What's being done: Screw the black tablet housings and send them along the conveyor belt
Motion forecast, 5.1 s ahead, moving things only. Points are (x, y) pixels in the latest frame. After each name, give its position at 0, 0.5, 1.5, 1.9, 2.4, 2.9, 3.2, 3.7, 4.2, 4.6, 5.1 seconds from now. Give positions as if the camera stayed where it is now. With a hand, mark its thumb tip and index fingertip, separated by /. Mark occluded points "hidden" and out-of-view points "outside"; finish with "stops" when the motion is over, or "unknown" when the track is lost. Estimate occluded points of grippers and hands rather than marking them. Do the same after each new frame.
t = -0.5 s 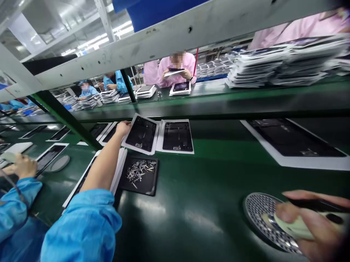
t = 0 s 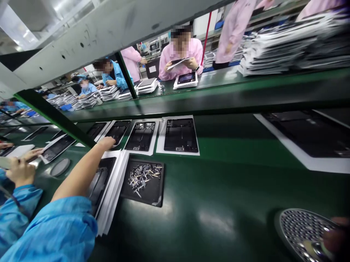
black tablet housing on white sheet: (118, 132) (133, 126) outside stops
left hand: (113, 149)/(113, 149) (128, 140)/(129, 141) (170, 211)/(171, 214) (156, 175)/(156, 181) (161, 190)/(164, 186) (188, 202)/(189, 201) (195, 206)/(196, 206) (199, 219)/(199, 212) (195, 209)/(200, 204) (194, 204)/(200, 204) (193, 204)/(200, 205)

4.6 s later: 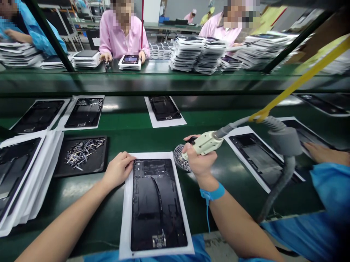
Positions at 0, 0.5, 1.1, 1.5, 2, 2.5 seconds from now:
pale green electric screwdriver: (206, 143) (209, 143) (145, 144) (139, 145) (203, 140) (196, 140)
black tablet housing on white sheet: (156, 202) (156, 202) (156, 202) (156, 202) (157, 197) (155, 175)
left hand: (132, 161)/(137, 160) (131, 162)/(137, 161) (133, 163)/(137, 164) (132, 163)/(136, 163) (149, 153)/(146, 156) (145, 140)/(143, 143)
right hand: (186, 143)/(188, 141) (186, 142)/(190, 139) (129, 150)/(131, 145) (125, 152)/(128, 147) (183, 141)/(187, 136) (179, 142)/(181, 138)

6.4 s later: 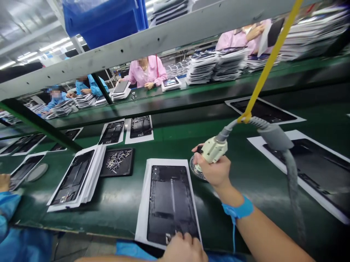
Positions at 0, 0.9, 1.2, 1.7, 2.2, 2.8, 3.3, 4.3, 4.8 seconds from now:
pale green electric screwdriver: (213, 150) (211, 150) (211, 150) (213, 150) (213, 151) (221, 153) (220, 154) (157, 153) (171, 151)
left hand: (201, 255)/(198, 259) (122, 152)/(125, 153) (120, 154)/(124, 157) (125, 153)/(127, 151) (154, 168)/(156, 169) (155, 175)/(157, 170) (153, 170)/(156, 168) (151, 168)/(157, 169) (155, 164)/(158, 162)
right hand: (195, 154)/(197, 151) (194, 154)/(195, 151) (194, 154)/(195, 151) (195, 154)/(196, 151) (195, 155)/(197, 151) (200, 155)/(202, 151) (199, 156)/(202, 152) (146, 158)/(147, 154) (158, 154)/(160, 149)

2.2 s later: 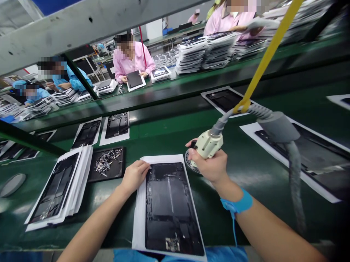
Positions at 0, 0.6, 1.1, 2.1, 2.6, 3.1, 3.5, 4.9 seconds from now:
pale green electric screwdriver: (208, 144) (216, 145) (215, 147) (148, 151) (163, 148) (219, 143) (217, 145) (211, 178)
black tablet housing on white sheet: (171, 206) (171, 206) (171, 206) (171, 206) (171, 206) (168, 176) (168, 172) (158, 173)
left hand: (147, 166)/(149, 168) (148, 174)/(150, 168) (146, 169)/(149, 166) (144, 166)/(150, 167) (148, 162)/(151, 160) (158, 146)/(156, 149) (156, 143)/(155, 147) (145, 176)/(147, 178)
right hand: (189, 149)/(190, 145) (194, 149)/(196, 144) (193, 150)/(196, 146) (137, 157)/(138, 153) (149, 152)/(151, 147) (198, 146)/(202, 141) (196, 147)/(200, 142) (177, 181)/(178, 173)

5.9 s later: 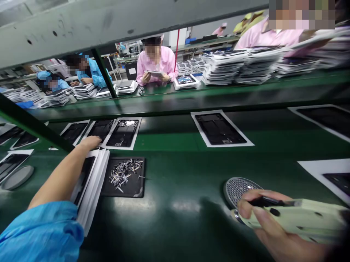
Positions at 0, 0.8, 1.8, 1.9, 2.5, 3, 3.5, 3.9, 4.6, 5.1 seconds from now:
pale green electric screwdriver: (301, 221) (333, 211) (344, 213) outside (336, 212) (334, 210) (332, 210) (310, 199) (339, 207) (194, 174)
black tablet housing on white sheet: (100, 130) (199, 236) outside stops
small metal strip: hidden hidden (147, 174) (160, 183) (175, 188) hidden hidden hidden hidden hidden
left hand: (98, 146)/(99, 146) outside (144, 177)/(145, 176) (155, 184)/(155, 181) (173, 192)/(174, 194) (173, 193)/(177, 192) (172, 194)/(176, 188) (172, 190)/(176, 187) (172, 190)/(177, 188) (172, 192)/(177, 191)
right hand: (250, 201)/(251, 196) (278, 200)/(283, 197) (277, 200)/(286, 198) (278, 200)/(288, 199) (271, 199)/(280, 199) (269, 200)/(279, 199) (269, 194)/(274, 189) (260, 190)/(268, 185) (261, 189)/(270, 186) (175, 179)/(175, 173)

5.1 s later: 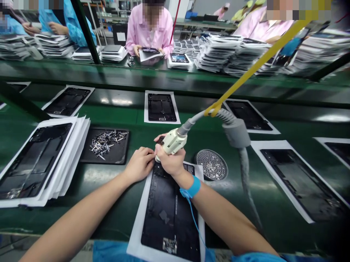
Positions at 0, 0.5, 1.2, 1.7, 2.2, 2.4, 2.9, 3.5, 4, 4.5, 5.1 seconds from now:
pale green electric screwdriver: (173, 142) (167, 141) (255, 155) (248, 157) (244, 157) (250, 158) (250, 158) (248, 158) (270, 168) (211, 211) (206, 227)
black tablet housing on white sheet: (172, 209) (172, 209) (169, 184) stops
left hand: (152, 160)/(156, 160) (151, 159)/(155, 159) (159, 138)/(157, 142) (160, 138)/(157, 142) (160, 139)/(157, 142) (161, 139)/(157, 143) (161, 139)/(158, 143) (160, 139)/(157, 143) (159, 148)/(157, 145) (144, 186)/(138, 191) (145, 193)/(143, 197)
right hand: (156, 146)/(157, 141) (152, 146)/(155, 142) (224, 151)/(230, 147) (219, 153)/(225, 150) (218, 154)/(222, 150) (220, 154)/(227, 150) (221, 153)/(228, 150) (220, 154)/(226, 151) (227, 161)/(235, 156) (182, 213)/(185, 197) (173, 221)/(176, 207)

